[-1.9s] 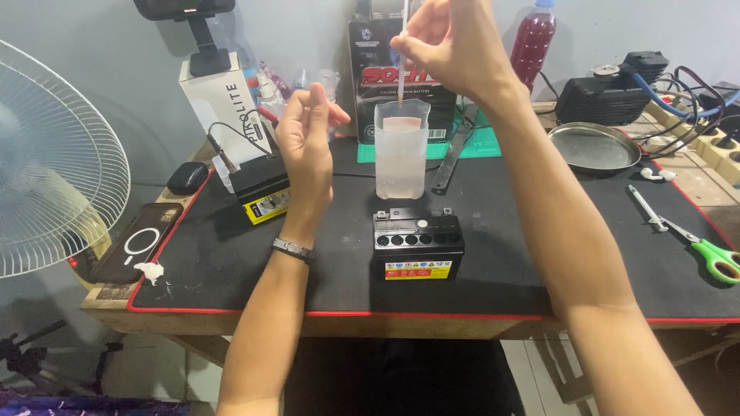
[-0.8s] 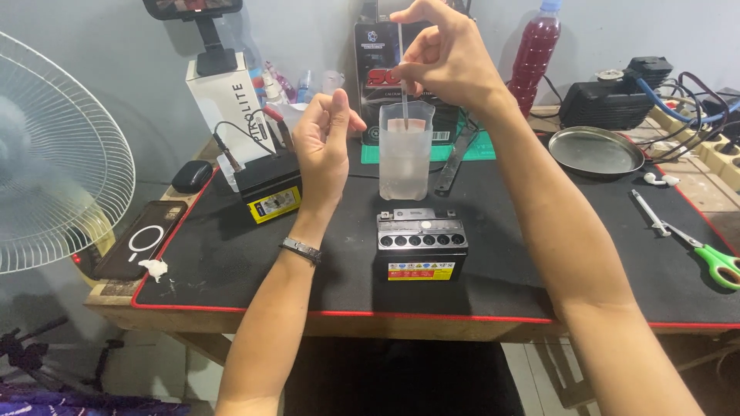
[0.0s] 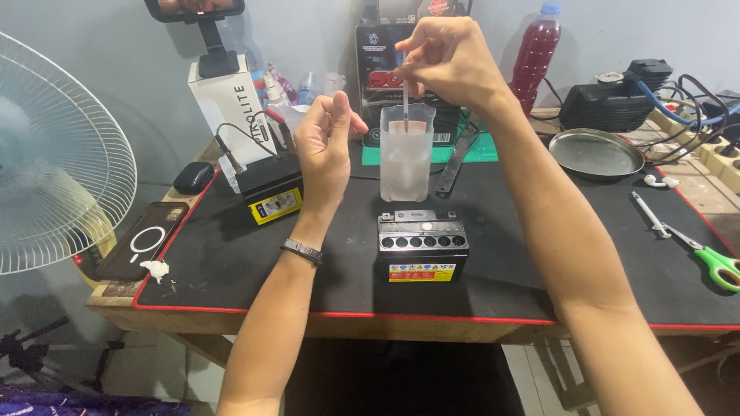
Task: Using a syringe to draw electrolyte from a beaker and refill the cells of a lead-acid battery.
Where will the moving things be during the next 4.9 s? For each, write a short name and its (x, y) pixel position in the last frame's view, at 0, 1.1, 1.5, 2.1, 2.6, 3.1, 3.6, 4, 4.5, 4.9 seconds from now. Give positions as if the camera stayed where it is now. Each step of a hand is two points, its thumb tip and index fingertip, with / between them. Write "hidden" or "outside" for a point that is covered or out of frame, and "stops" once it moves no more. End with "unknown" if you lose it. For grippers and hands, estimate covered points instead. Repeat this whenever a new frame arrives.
thin translucent plastic syringe: (406, 102) (409, 78) (421, 75) (405, 127) (385, 149) (387, 159) (388, 161) stops
left hand: (342, 100)/(356, 126) (355, 102)/(364, 127) (377, 114)/(369, 131) (361, 123)/(371, 121) (374, 140)/(384, 139) (395, 160)/(396, 159) (393, 162)/(393, 166) stops
right hand: (397, 74)/(409, 65) (391, 60)/(404, 49) (408, 50)/(415, 38) (406, 100)/(414, 93) (391, 126)/(392, 130) (389, 134)/(388, 137) (391, 142)/(385, 147) (390, 146)/(383, 149) (389, 147)/(382, 151) (387, 145)/(381, 144)

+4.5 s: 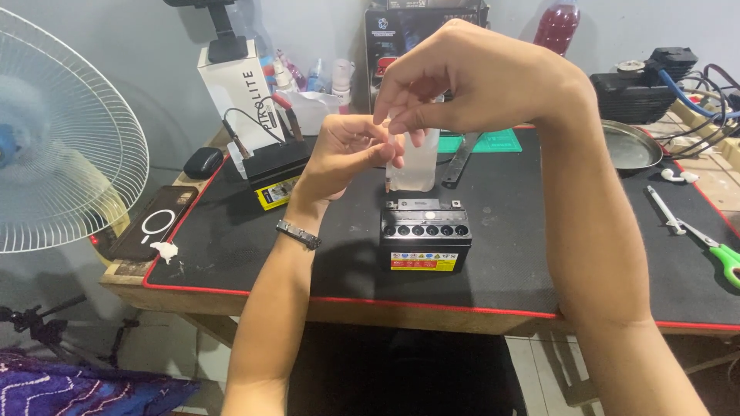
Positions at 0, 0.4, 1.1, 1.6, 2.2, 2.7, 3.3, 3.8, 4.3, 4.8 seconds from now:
thin translucent plastic syringe: (388, 148) (387, 149) (388, 149) (388, 150) (387, 150) (387, 150) (387, 149) (388, 159) stops
left hand: (394, 150)/(395, 152) (394, 149)/(394, 153) (394, 149)/(392, 155) (392, 149)/(392, 152) (393, 150)/(392, 151) (393, 152)/(396, 155) (393, 155)/(395, 156) (394, 166)/(391, 163) (394, 168)/(387, 166) (395, 170)/(389, 170)
right hand: (389, 127)/(382, 132) (387, 125)/(382, 125) (388, 128)/(377, 127) (384, 130)/(376, 130) (383, 130)/(374, 132) (384, 132)/(378, 133) (388, 130)/(376, 127) (388, 135)/(377, 135) (388, 136)/(380, 136) (382, 142)/(375, 139)

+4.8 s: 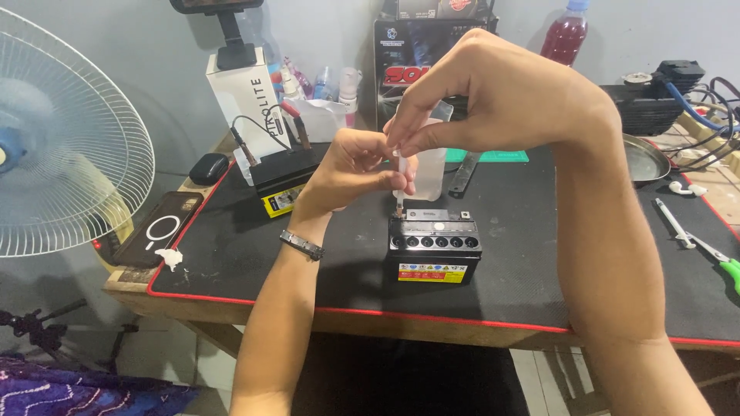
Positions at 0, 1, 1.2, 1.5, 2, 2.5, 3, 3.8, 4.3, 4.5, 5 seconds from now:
thin translucent plastic syringe: (401, 177) (406, 187) (407, 190) (406, 192) (405, 195) (404, 201) (401, 208) (403, 203) stops
left hand: (409, 182)/(402, 182) (414, 196)/(410, 193) (415, 201)/(411, 198) (414, 202)/(409, 198) (412, 204)/(409, 201) (409, 211)/(408, 210) (406, 215)/(410, 209) (408, 212)/(411, 204) (408, 212)/(410, 205) (408, 210)/(409, 203) (407, 213)/(397, 201)
right hand: (399, 155)/(391, 151) (406, 165)/(401, 163) (406, 167)/(404, 169) (407, 170)/(404, 171) (408, 170)/(405, 176) (411, 174)/(399, 182) (407, 185)/(394, 192) (410, 191)/(397, 185) (412, 188)/(394, 180) (411, 190)/(389, 179) (406, 186)/(396, 187)

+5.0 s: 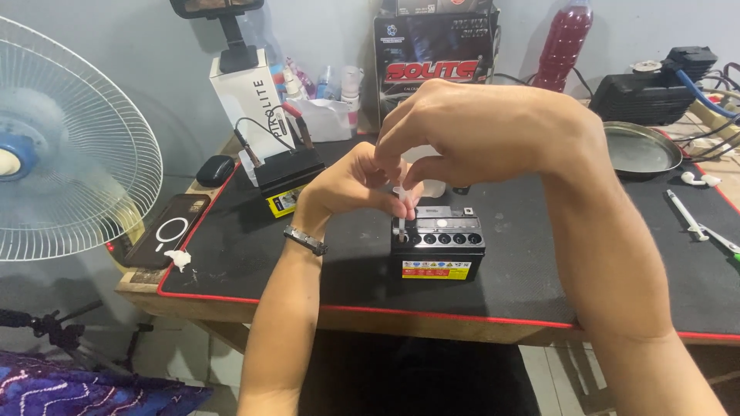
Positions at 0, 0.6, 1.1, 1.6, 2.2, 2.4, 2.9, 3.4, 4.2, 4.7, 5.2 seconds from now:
left hand: (407, 214)/(397, 203) (406, 215)/(400, 203) (406, 215)/(402, 202) (407, 215)/(404, 202) (406, 215)/(404, 202) (407, 216)/(405, 204) (406, 217)/(401, 206) (408, 217)/(403, 208) (407, 217)/(402, 210) (408, 217)/(403, 209) (407, 216)/(413, 196)
right hand: (405, 187)/(395, 189) (403, 182)/(389, 186) (408, 176)/(392, 184) (408, 173)/(396, 182) (405, 175)/(393, 180) (409, 171)/(393, 179) (405, 173)/(395, 175) (405, 171)/(395, 174) (404, 164)/(397, 173) (402, 162)/(397, 168) (402, 156)/(397, 161)

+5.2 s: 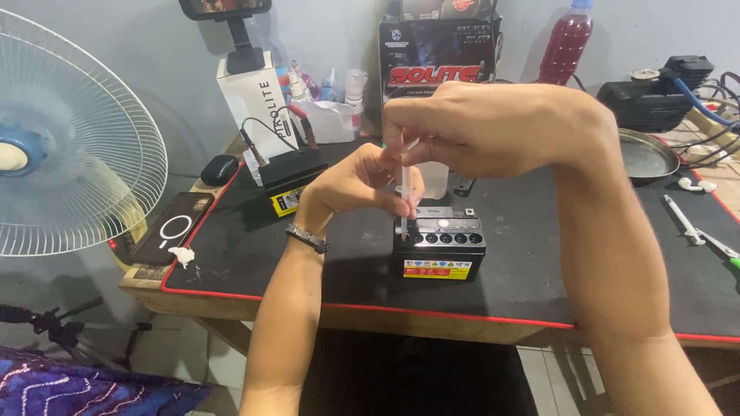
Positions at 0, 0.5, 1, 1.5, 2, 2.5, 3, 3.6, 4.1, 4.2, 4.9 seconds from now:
left hand: (411, 213)/(418, 194) (410, 214)/(408, 211) (410, 213)/(408, 210) (410, 213)/(406, 210) (410, 214)/(407, 209) (411, 213)/(407, 210) (411, 213)/(407, 209) (412, 212)/(408, 210) (411, 212)/(404, 209) stops
right hand: (408, 154)/(402, 159) (401, 149)/(408, 160) (409, 147)/(410, 154) (407, 146)/(414, 147) (405, 144)/(414, 144) (406, 142)/(413, 144) (408, 137)/(413, 140) (409, 135)/(414, 135) (425, 135)/(411, 135) (427, 135)/(415, 133) (413, 131)/(407, 126)

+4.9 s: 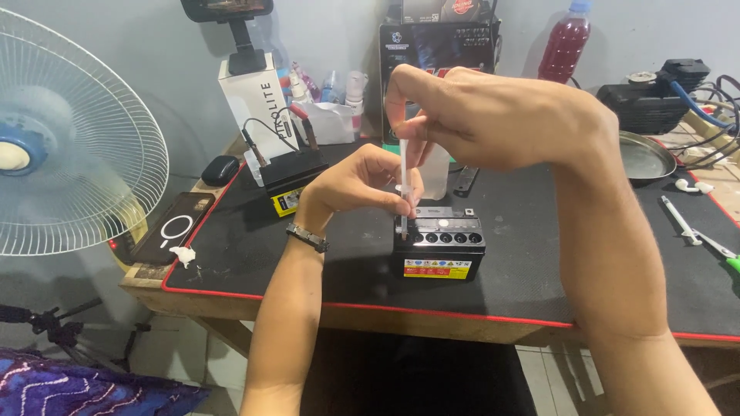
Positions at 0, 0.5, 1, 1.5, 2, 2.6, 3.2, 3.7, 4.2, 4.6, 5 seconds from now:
thin translucent plastic syringe: (404, 178) (403, 178) (404, 177) (403, 177) (404, 176) (404, 167) (376, 142) (366, 128) (369, 113) (371, 116) hidden
left hand: (412, 213)/(400, 207) (411, 213)/(407, 209) (412, 214)/(406, 209) (413, 213)/(407, 210) (413, 212)/(412, 208) (408, 199)/(408, 197) (382, 161)/(378, 161) (376, 149)/(373, 159) (382, 145)/(380, 148) (392, 145)/(382, 149) (366, 107)/(387, 109)
right hand: (414, 131)/(408, 127) (412, 128)/(408, 124) (410, 126)/(411, 124) (412, 127)/(416, 123) (409, 123)/(412, 122) (404, 108)/(404, 109) (382, 153)/(365, 69) (374, 150)/(328, 32) (366, 130)/(333, 28) (372, 134)/(354, 39) unknown

